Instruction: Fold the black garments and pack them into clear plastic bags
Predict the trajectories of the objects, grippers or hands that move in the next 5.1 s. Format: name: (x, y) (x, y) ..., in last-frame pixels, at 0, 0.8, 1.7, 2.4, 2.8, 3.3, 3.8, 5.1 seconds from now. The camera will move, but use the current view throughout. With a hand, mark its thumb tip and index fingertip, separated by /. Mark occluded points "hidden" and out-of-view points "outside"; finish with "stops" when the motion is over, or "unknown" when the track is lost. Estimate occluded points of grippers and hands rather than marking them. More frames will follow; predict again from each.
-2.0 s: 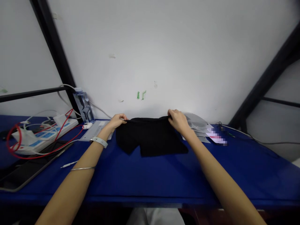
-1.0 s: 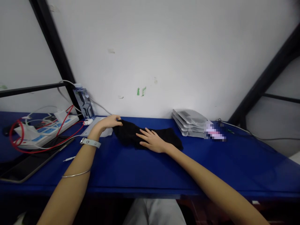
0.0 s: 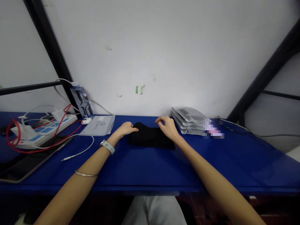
black garment: (151, 136) (145, 132) (147, 131) (150, 127) (147, 128) (145, 130) (151, 121) hidden
frosted clear plastic bag: (99, 125) (99, 125) (98, 125) (127, 129) (127, 128) (127, 127) (130, 127) (131, 124)
left hand: (139, 129)/(132, 130) (158, 119)/(155, 120) (114, 125)/(112, 124) (139, 130)/(140, 132) (139, 128)/(141, 130) (136, 123)/(139, 125) (142, 126)/(145, 128) unknown
right hand: (160, 122)/(155, 124) (163, 119)/(158, 119) (141, 141)/(143, 126) (152, 131)/(148, 122) (146, 135)/(142, 124) (147, 138)/(138, 130) (142, 130)/(140, 123) (133, 128)/(131, 122)

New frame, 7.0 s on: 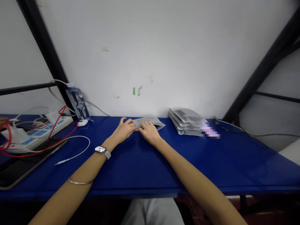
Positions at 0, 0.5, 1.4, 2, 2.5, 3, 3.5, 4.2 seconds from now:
frosted clear plastic bag: (148, 123) (138, 122) (137, 125) (185, 111) (187, 110) (183, 115) (182, 117) (187, 115)
left hand: (134, 129)/(134, 131) (122, 125)/(122, 127) (130, 125)/(136, 119) (130, 124)/(132, 117) (131, 128)/(133, 124) (132, 130)/(134, 127) (132, 130)/(133, 127) (140, 132)/(140, 126)
right hand: (140, 129)/(140, 130) (156, 127)/(154, 127) (148, 131)/(140, 122) (195, 117)/(187, 108) (201, 114)/(192, 103) (176, 113)/(176, 110) (175, 116)/(176, 113) (166, 112)/(165, 105)

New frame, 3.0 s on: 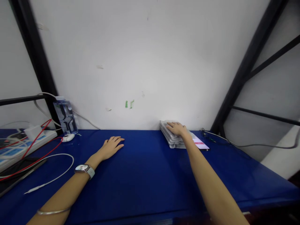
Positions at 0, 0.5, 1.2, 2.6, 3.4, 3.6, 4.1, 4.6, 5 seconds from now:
frosted clear plastic bag: (173, 128) (173, 130) (177, 128) (177, 128) (177, 128) (177, 128) (174, 126) (143, 140) (142, 140)
left hand: (123, 144)/(125, 141) (123, 145)/(124, 141) (131, 147)/(132, 140) (135, 154)/(139, 143) (137, 152)/(138, 145) (137, 153)/(138, 146) (138, 155)/(141, 150) (140, 156)/(141, 151) (139, 156)/(143, 153)
right hand: (167, 126)/(167, 123) (166, 129)/(167, 126) (157, 126)/(156, 119) (142, 155)/(139, 156) (152, 144)/(146, 139) (164, 135)/(163, 126) (172, 132)/(171, 130) (144, 151)/(137, 145) (115, 186)/(96, 178)

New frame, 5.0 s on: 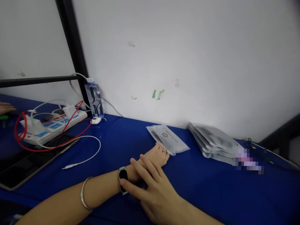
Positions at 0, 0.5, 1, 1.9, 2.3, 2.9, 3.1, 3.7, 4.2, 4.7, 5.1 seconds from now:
black garment: hidden hidden hidden hidden hidden (175, 146) (176, 148) (180, 153) (183, 145) (185, 149) (180, 142)
frosted clear plastic bag: (168, 138) (166, 138) (162, 137) (166, 136) (166, 135) (164, 137) (154, 138) (141, 136) (119, 128) (117, 131) (117, 131)
left hand: (165, 157)/(168, 153) (164, 155)/(164, 151) (168, 154)/(167, 154) (153, 140)/(150, 142) (146, 137)/(145, 140) (154, 145)/(156, 145) (155, 152)/(159, 152) (127, 141)/(141, 136) (111, 136)/(118, 128) (166, 151)/(170, 140) (148, 136)/(153, 122)
right hand: (142, 191)/(125, 178) (171, 150)/(167, 142) (174, 155)/(169, 150) (184, 147)/(182, 152) (187, 146)/(185, 149) (170, 147)/(168, 138) (164, 144)/(161, 139) (184, 148)/(174, 145) (189, 145)/(177, 137) (179, 141)/(175, 136) (182, 146)/(178, 137)

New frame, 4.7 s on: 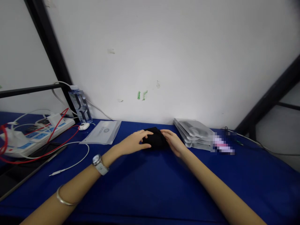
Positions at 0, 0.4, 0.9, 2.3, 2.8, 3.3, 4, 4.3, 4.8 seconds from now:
black garment: (155, 139) (154, 133) (153, 135) (165, 149) (153, 146) (153, 182) stops
frosted clear plastic bag: (194, 129) (194, 129) (194, 129) (194, 129) (194, 129) (199, 128) (192, 117) (155, 124) (147, 155)
left hand: (150, 146)/(154, 135) (134, 134)/(139, 121) (138, 136)/(145, 129) (118, 117)/(117, 117) (135, 138)/(137, 132) (136, 145)/(138, 137) (135, 148)/(136, 139) (141, 127)/(133, 108) (149, 140)/(148, 139)
right hand: (163, 135)/(160, 131) (167, 140)/(163, 132) (159, 143)/(159, 139) (189, 106)/(187, 106) (157, 146)/(153, 137) (178, 134)/(175, 124) (202, 120)/(198, 116) (176, 124)/(169, 121) (153, 142)/(152, 138)

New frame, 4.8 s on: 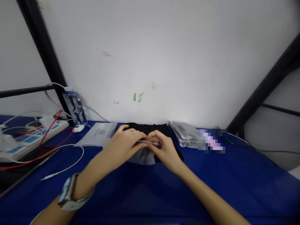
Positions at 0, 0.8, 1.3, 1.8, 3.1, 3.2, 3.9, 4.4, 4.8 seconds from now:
frosted clear plastic bag: (142, 155) (103, 187) (127, 139) (135, 138) (136, 138) (136, 139) (126, 127) (99, 135) (96, 135)
black garment: hidden hidden hidden hidden (144, 139) (144, 140) (178, 108) (164, 125) (151, 131)
left hand: (143, 140)/(143, 139) (143, 192)/(150, 190) (134, 110)/(135, 110) (122, 125)/(123, 126) (124, 130)/(127, 129) (125, 132)/(129, 130) (105, 115)/(105, 119) (102, 141)/(106, 142) (117, 143)/(121, 131)
right hand: (147, 142)/(147, 138) (155, 189)/(146, 187) (143, 108)/(141, 109) (155, 130)/(154, 126) (145, 142)/(144, 131) (145, 145)/(144, 133) (177, 118)/(175, 115) (166, 126)/(166, 122) (157, 132)/(154, 127)

